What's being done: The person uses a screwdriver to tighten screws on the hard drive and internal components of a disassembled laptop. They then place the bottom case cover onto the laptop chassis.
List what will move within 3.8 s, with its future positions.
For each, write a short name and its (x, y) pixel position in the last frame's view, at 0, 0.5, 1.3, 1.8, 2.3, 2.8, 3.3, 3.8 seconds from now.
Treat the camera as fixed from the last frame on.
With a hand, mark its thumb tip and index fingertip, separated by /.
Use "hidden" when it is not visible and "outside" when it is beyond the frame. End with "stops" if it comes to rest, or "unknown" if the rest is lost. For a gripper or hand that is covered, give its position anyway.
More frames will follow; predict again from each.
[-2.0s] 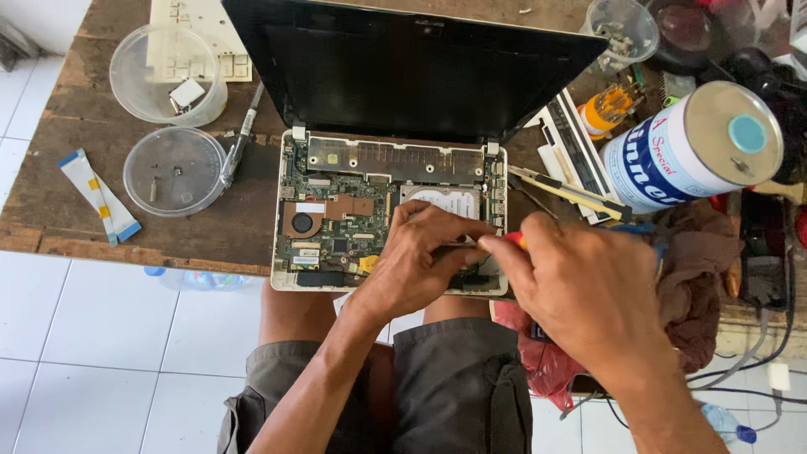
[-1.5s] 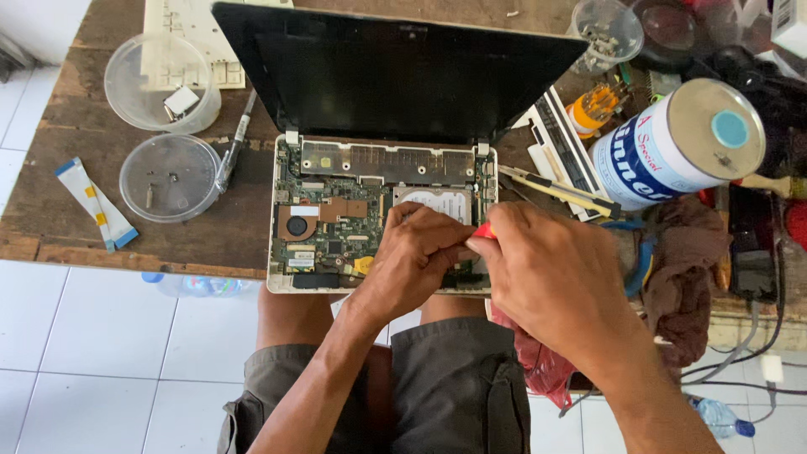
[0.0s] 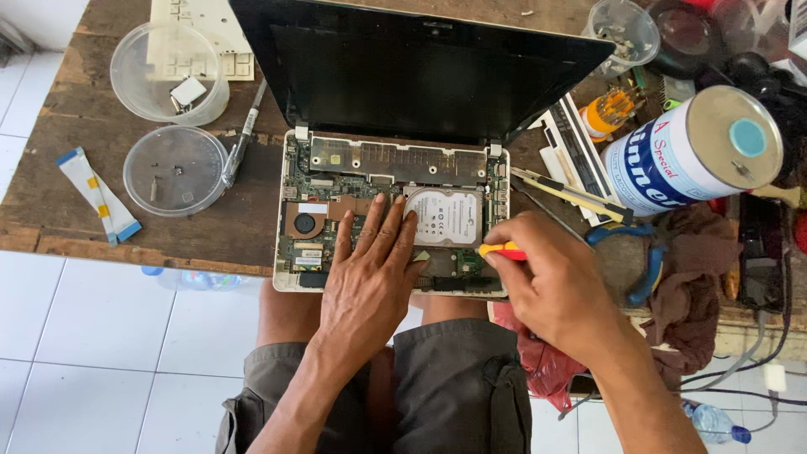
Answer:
red and yellow screwdriver: (503, 251) (507, 266) (494, 241) (492, 238) (478, 237) (473, 234) (475, 234) (489, 234)
left hand: (422, 261)/(414, 214) (424, 265)/(414, 216) (422, 262)/(414, 215) (422, 261)/(415, 215) (464, 251)/(460, 257) (456, 242)/(460, 245) (456, 244)/(463, 246) (467, 247)/(470, 246)
right hand: (488, 256)/(491, 241) (481, 256)/(481, 244) (477, 251)/(489, 238) (476, 250)/(486, 241) (472, 250)/(486, 242) (478, 242)/(483, 237) (473, 241)/(478, 234) (476, 248)/(485, 233)

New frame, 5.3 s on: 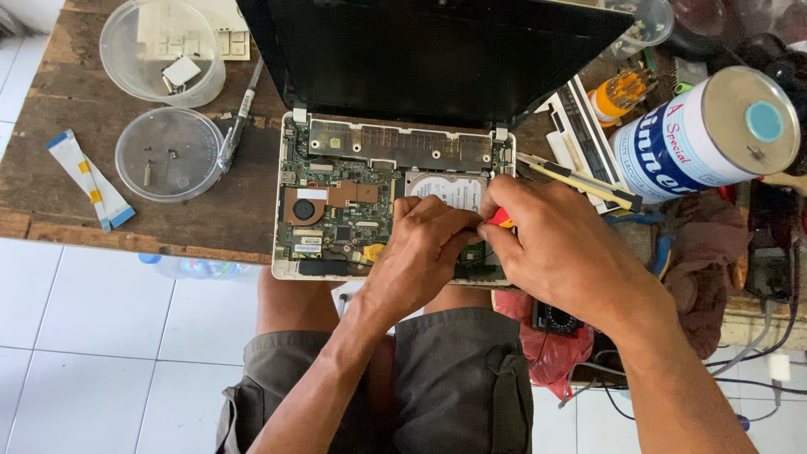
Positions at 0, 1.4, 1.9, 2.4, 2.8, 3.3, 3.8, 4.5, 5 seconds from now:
red and yellow screwdriver: (499, 219) (547, 217) (532, 219) (537, 219) (536, 223) (536, 220) (533, 219) stops
left hand: (470, 234)/(481, 228) (471, 237)/(475, 208) (465, 223)/(474, 221) (476, 226)/(465, 224) stops
right hand: (485, 236)/(494, 219) (529, 219)/(541, 211) (507, 229)/(526, 201) (496, 228)/(498, 218) (500, 227)/(504, 216) (495, 227)/(501, 216) (496, 228)/(499, 217) (497, 222)/(503, 213) (490, 227)/(496, 218)

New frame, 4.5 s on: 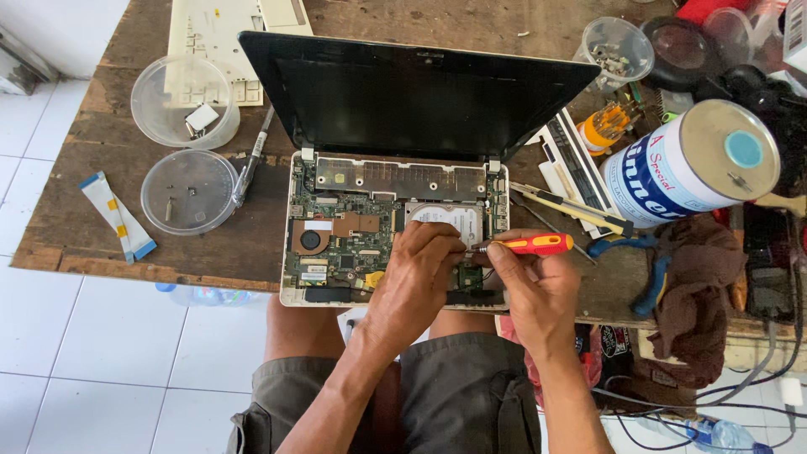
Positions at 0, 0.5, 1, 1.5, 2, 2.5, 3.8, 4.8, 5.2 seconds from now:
red and yellow screwdriver: (525, 245) (521, 250) (525, 251) (524, 252) (524, 251) (522, 253) (523, 247) (544, 203) (535, 196)
right hand: (491, 250)/(496, 241) (484, 255)/(490, 246) (488, 256)/(493, 248) (489, 256)/(493, 246) (489, 257)/(494, 249) (489, 256)/(494, 246) (490, 250)/(496, 240) (517, 206)/(525, 200) (509, 201)/(519, 196)

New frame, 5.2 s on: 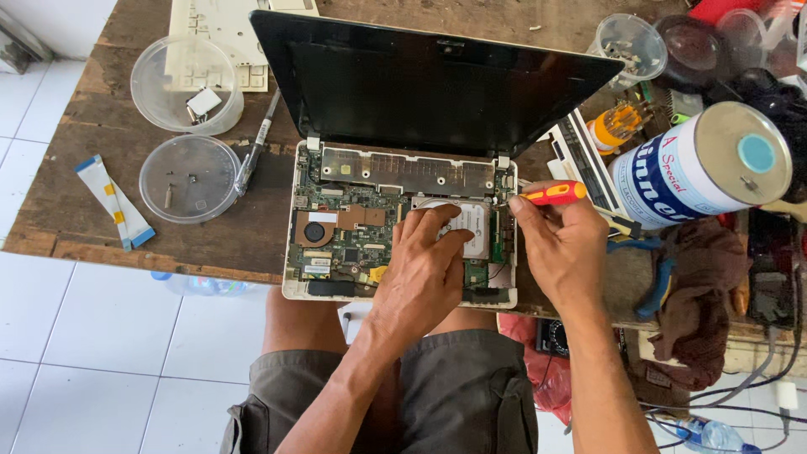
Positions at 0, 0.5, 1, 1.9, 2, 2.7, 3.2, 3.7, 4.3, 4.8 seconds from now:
red and yellow screwdriver: (546, 194) (545, 192) (546, 192) (548, 197) (547, 197) (542, 196) (538, 188) (534, 176) (522, 178) (536, 182)
left hand: (454, 251)/(468, 246) (454, 250)/(469, 243) (454, 249)/(468, 244) (456, 250)/(470, 244) (454, 250)/(469, 245) (456, 251)/(469, 243) (458, 248)/(473, 230) (497, 205)/(511, 181) (515, 206)/(511, 196) (512, 210)/(513, 200)
right hand: (519, 198)/(529, 193) (517, 198)/(527, 192) (519, 198)/(526, 194) (519, 199)/(528, 193) (521, 200)/(528, 194) (516, 200)/(525, 193) (506, 198)/(521, 198) (506, 186)/(523, 191) (514, 176)/(545, 178) (500, 185)/(558, 195)

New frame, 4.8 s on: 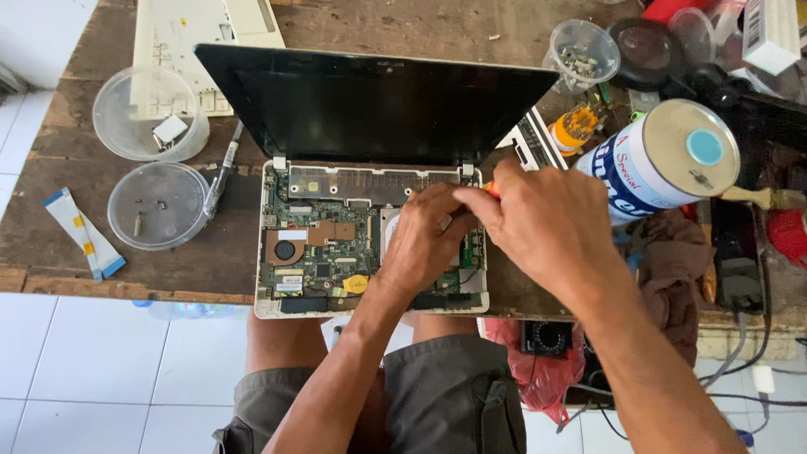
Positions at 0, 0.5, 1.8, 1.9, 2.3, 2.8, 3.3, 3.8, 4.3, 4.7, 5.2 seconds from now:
left hand: (473, 217)/(474, 207) (467, 211)/(466, 214) (467, 214)/(473, 210) (467, 213)/(474, 206) (442, 203)/(461, 173) (441, 218)/(474, 182) (455, 217)/(477, 189) (476, 210)/(482, 194) (455, 211)/(472, 205) (450, 201)/(478, 176) (443, 216)/(470, 172)
right hand: (457, 195)/(514, 201) (451, 191)/(513, 200) (478, 195)/(497, 193) (481, 205)/(482, 188) (496, 185)/(508, 190) (487, 201)/(489, 190) (486, 198)/(499, 196) (485, 197)/(490, 179) (480, 179)/(520, 200) (491, 194)/(502, 202) (491, 199)/(494, 196)

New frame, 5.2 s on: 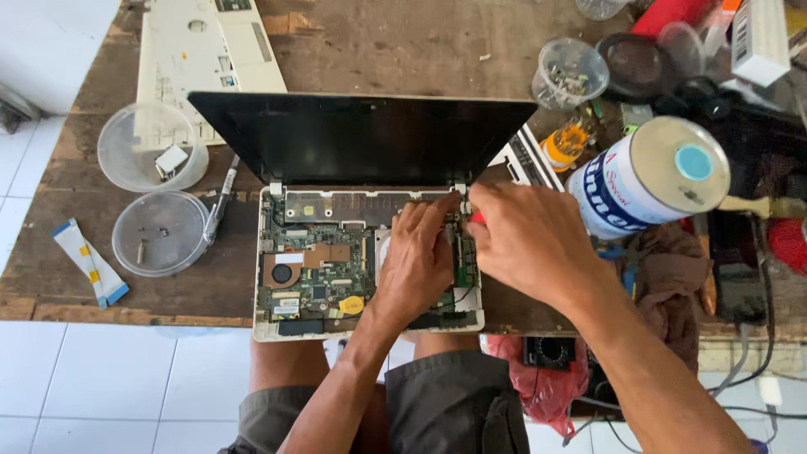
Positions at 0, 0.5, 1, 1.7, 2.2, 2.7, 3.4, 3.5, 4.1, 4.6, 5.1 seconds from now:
red and yellow screwdriver: (477, 218) (472, 215) (476, 217) (481, 216) (497, 217) (513, 245) (513, 249) (512, 250) (519, 250) (528, 253) (528, 250)
left hand: (435, 237)/(460, 193) (435, 237)/(455, 192) (433, 242)/(452, 190) (429, 277)/(445, 224) (412, 294)/(419, 236) (242, 312)/(237, 291) (132, 238)/(138, 233) (138, 232)/(133, 231) (128, 247)/(138, 237) (399, 266)/(403, 262) (370, 264)/(373, 252)
right hand: (479, 221)/(482, 218) (481, 218)/(484, 204) (469, 217)/(490, 217) (466, 229)/(489, 219) (470, 227)/(488, 221) (505, 252)/(516, 239) (508, 243)/(514, 243) (507, 246)/(514, 241) (517, 245)/(524, 243) (525, 244)/(541, 240) (513, 247)/(529, 241)

